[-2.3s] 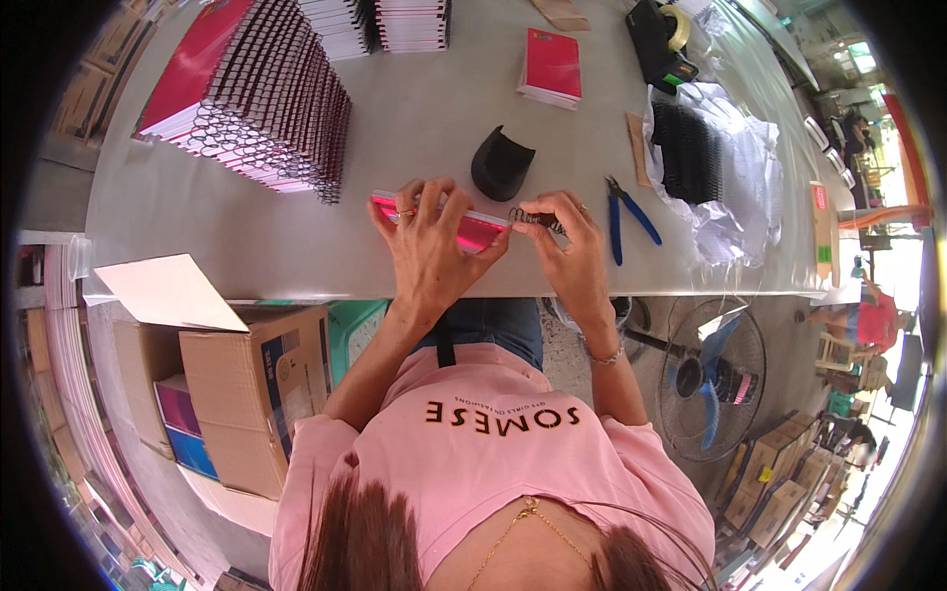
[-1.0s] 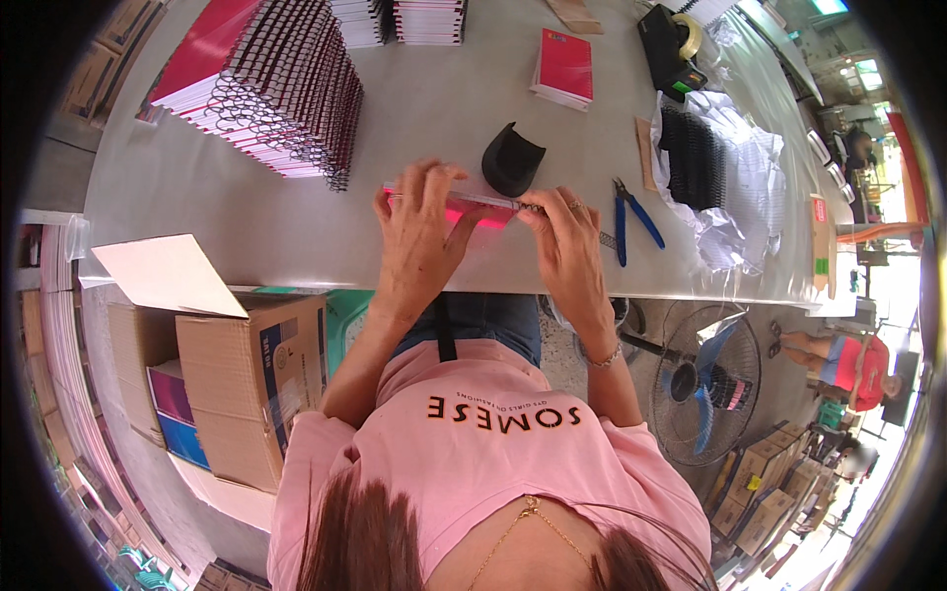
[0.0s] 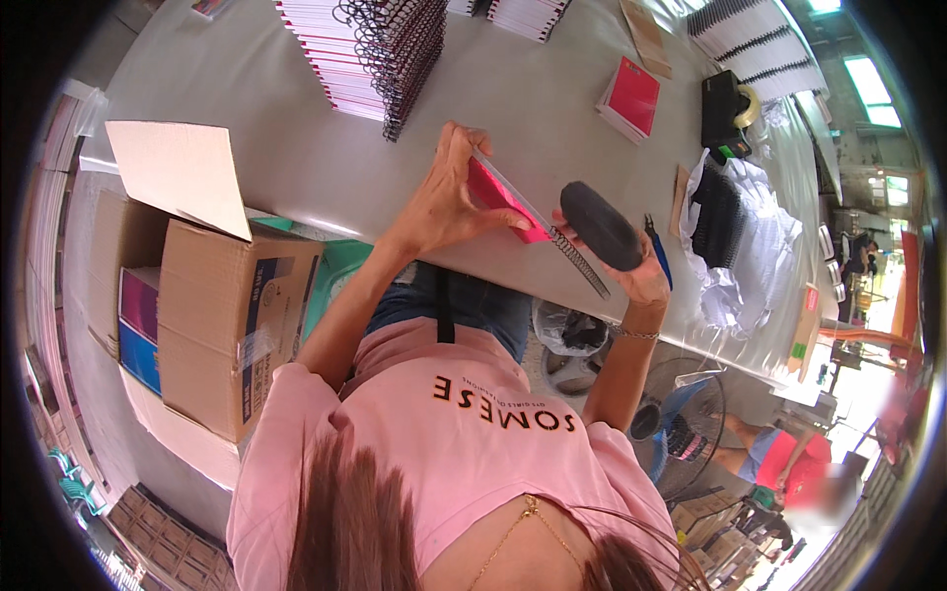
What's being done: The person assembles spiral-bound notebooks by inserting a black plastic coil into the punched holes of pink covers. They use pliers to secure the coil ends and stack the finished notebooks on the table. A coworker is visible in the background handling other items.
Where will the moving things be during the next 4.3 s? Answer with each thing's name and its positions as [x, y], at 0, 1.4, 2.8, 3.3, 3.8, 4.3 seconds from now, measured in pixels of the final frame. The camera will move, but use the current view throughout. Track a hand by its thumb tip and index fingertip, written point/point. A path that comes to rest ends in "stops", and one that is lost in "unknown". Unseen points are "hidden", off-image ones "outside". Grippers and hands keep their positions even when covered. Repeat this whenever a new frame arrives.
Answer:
pink notebook: [506, 198] [491, 204] [507, 240] [521, 217] [506, 197] [526, 217]
black spiral coil: [579, 262] [532, 253] [518, 255] [532, 213] [516, 186] [541, 214]
black curved rubber pad: [601, 225] [558, 265] [521, 204] [558, 165] stops
blue-handled pliers: [657, 248] [657, 248] [657, 248] [658, 255] [653, 251] [643, 272]
left hand: [522, 225]/[489, 145] [512, 247]/[491, 122] [514, 258]/[515, 149] [516, 208]/[498, 158] [482, 178]/[481, 160] [502, 208]/[509, 189]
right hand: [629, 260]/[579, 222] [570, 286]/[575, 269] [537, 242]/[544, 227] [619, 225]/[638, 218] [624, 248]/[658, 244] [618, 266]/[642, 254]

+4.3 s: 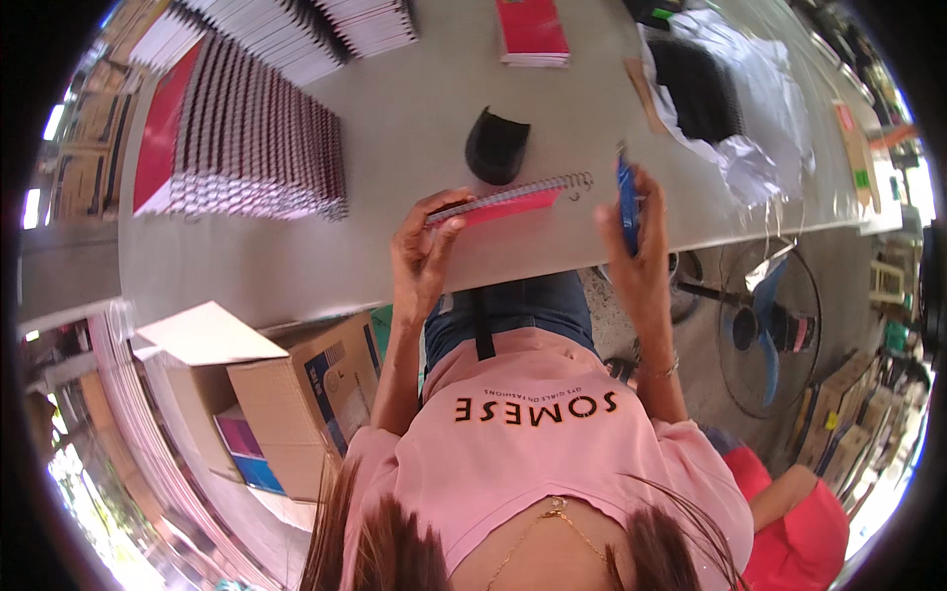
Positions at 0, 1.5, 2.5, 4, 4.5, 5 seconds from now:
pink notebook: [496, 207] [501, 189] [483, 189] [153, 122] stops
black spiral coil: [511, 194] [503, 170] [484, 162] [172, 104] stops
blue-handled pliers: [627, 199] [481, 255] [539, 223] [630, 163] stops
left hand: [460, 218]/[460, 195] [438, 227]/[452, 197] [439, 217]/[439, 190] [130, 217]/[130, 202] [524, 307]/[517, 152] [642, 367]/[658, 267]
right hand: [600, 207]/[623, 178] [468, 276]/[494, 220] [518, 246]/[529, 213] [492, 66]/[487, 56] outside outside

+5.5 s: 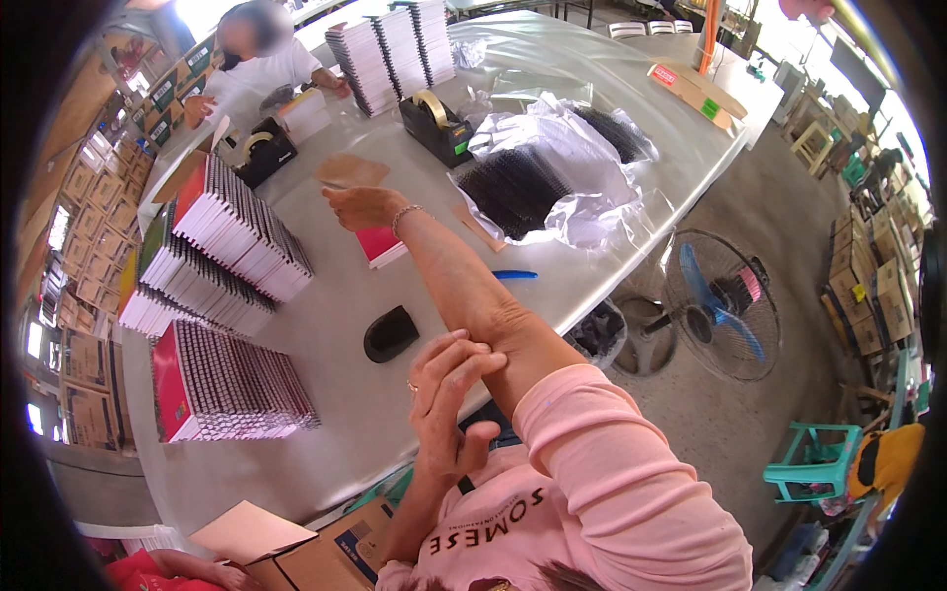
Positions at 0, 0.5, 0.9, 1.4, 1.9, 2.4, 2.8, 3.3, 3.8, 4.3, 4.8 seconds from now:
pink notebook: [379, 242] [379, 242] [379, 242] [379, 242] [371, 227] [353, 327] [377, 366] stops
left hand: [507, 428]/[493, 352] [517, 458]/[499, 368] [524, 439]/[505, 366] [396, 369]/[380, 347] [395, 327]/[384, 314] [373, 361]/[354, 345] [398, 363]/[396, 345] [394, 368]/[394, 353] [433, 351]/[401, 356] [424, 350]/[403, 355] [424, 349]/[402, 353]
right hand: [354, 214]/[362, 214] [355, 225]/[358, 224] [356, 226]/[356, 222] [399, 201]/[411, 201] [411, 221]/[423, 221] [420, 302]/[406, 291] [426, 347]/[411, 335] [445, 288]/[439, 273] [562, 187]/[572, 181] [563, 185]/[575, 181] [563, 160]/[565, 157]

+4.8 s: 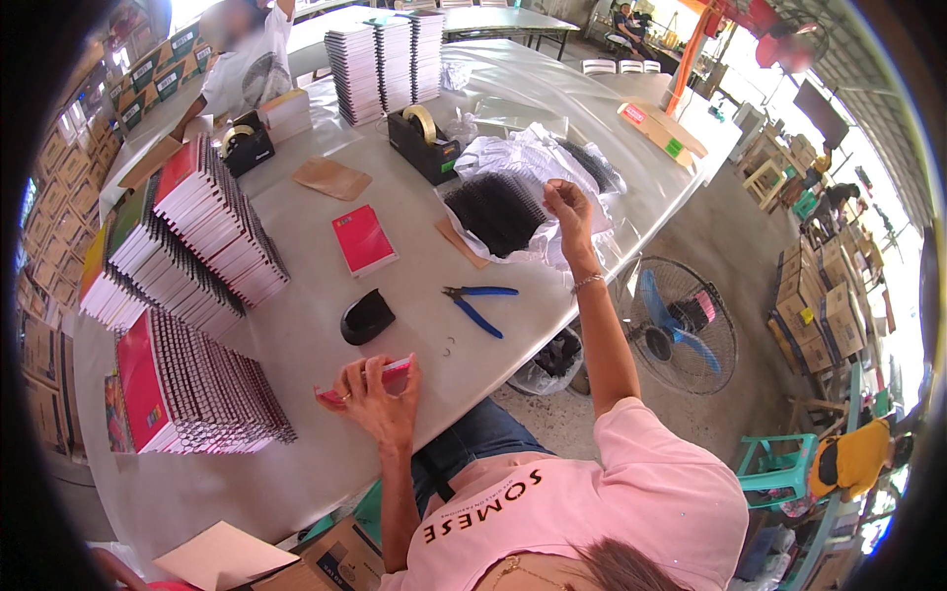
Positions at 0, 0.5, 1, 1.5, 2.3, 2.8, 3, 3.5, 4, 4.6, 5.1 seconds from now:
pink notebook: [368, 381] [370, 378] [369, 376] [366, 375] [367, 375] [366, 378] [367, 376] [367, 376] [367, 376] [362, 374] [353, 398]
black spiral coil: [552, 198] [484, 325] [436, 355] [434, 353] [434, 352] [432, 340] [433, 352] [432, 355] [432, 353] [430, 346] [454, 359]
left hand: [407, 361]/[386, 364] [407, 361]/[384, 365] [408, 364]/[385, 362] [406, 365]/[383, 361] [407, 365]/[384, 359] [408, 366]/[385, 360] [406, 366]/[383, 359] [404, 366]/[383, 357] [401, 365]/[381, 354] [384, 364]/[327, 351] [396, 378]/[363, 371]
right hand: [546, 187]/[547, 185] [454, 296]/[450, 292] [422, 354]/[413, 348] [425, 354]/[414, 348] [421, 355]/[413, 349] [423, 348]/[414, 342] [421, 354]/[415, 349] [421, 360]/[412, 350] [418, 356]/[414, 348] [415, 352]/[412, 343] [405, 312]/[386, 295]

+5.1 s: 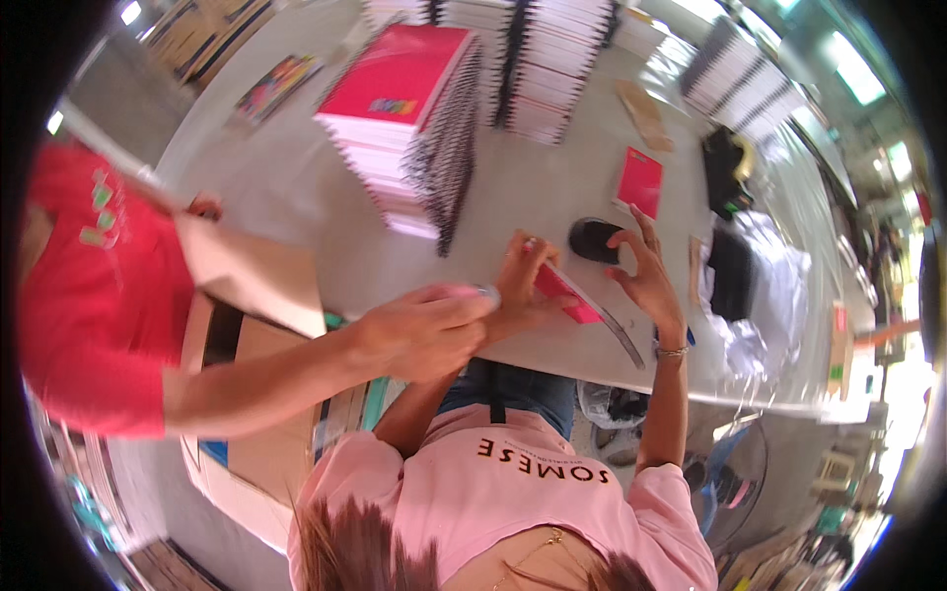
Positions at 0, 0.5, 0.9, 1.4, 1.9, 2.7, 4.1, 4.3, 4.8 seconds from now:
black curved rubber pad: [593, 239] [589, 228] [592, 228] [597, 251] [641, 326] [626, 322] [600, 313] [592, 283] [606, 267]
blue-handled pliers: [688, 334] [688, 334] [688, 334] [688, 334] [688, 334] [688, 334] [688, 334] [688, 334] [667, 310]
pink notebook: [565, 293] [568, 304] [570, 301] [563, 303] [560, 302] [558, 305] [564, 312] [565, 310] [572, 310]
black spiral coil: [623, 338] [626, 346] [626, 345] [621, 359] [619, 360] [595, 350] [581, 327] [580, 317] [593, 315]
left hand: [564, 301]/[552, 270] [537, 297]/[534, 274] [574, 314]/[561, 272] [572, 321]/[553, 249] [568, 324]/[546, 261] [555, 310]/[546, 269] [552, 301]/[553, 275] [551, 301]/[551, 274] [569, 308]/[569, 280]
right hand: [614, 264]/[619, 239] [591, 274]/[595, 241] [591, 257]/[606, 245] [585, 276]/[605, 250] [673, 356]/[638, 331] [645, 348]/[626, 334] [609, 340]/[605, 327] [593, 308]/[597, 294] [658, 307]/[687, 289]

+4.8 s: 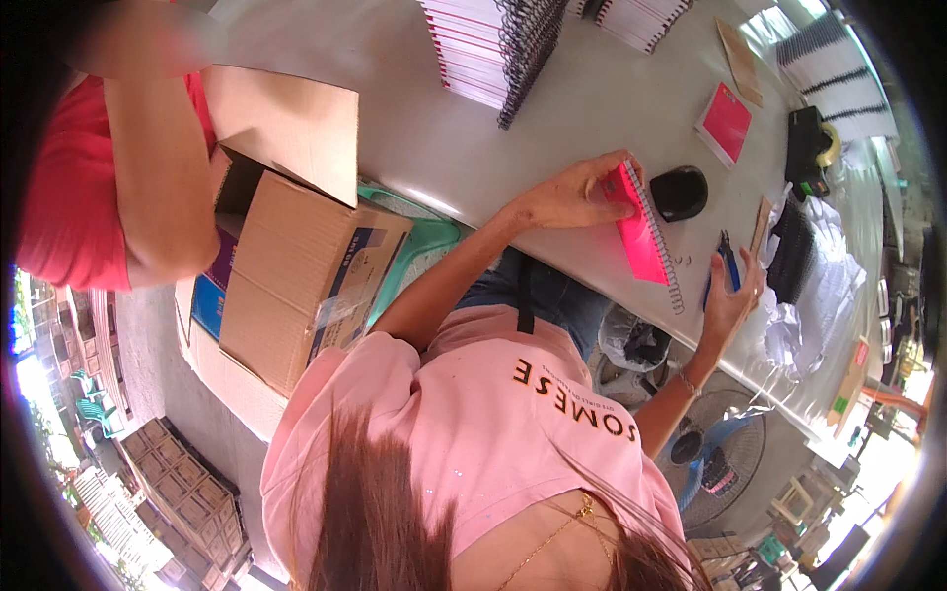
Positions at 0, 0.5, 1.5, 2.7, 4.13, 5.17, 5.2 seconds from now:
blue-handled pliers: [725, 263] [726, 267] [694, 261] [631, 243] [730, 244] stops
pink notebook: [636, 225] [642, 222] [627, 216] [632, 216] [611, 29] outside outside
black spiral coil: [657, 236] [666, 231] [648, 217] [653, 211] outside outside outside
left hand: [634, 220]/[640, 191] [634, 193]/[642, 189] [616, 197]/[618, 182] [605, 197]/[615, 181] outside outside outside
right hand: [714, 257]/[746, 250] [716, 268]/[741, 261] [646, 264]/[692, 233] [584, 257]/[641, 229] [696, 240]/[732, 238] [706, 239]/[737, 238] [706, 240]/[737, 239]

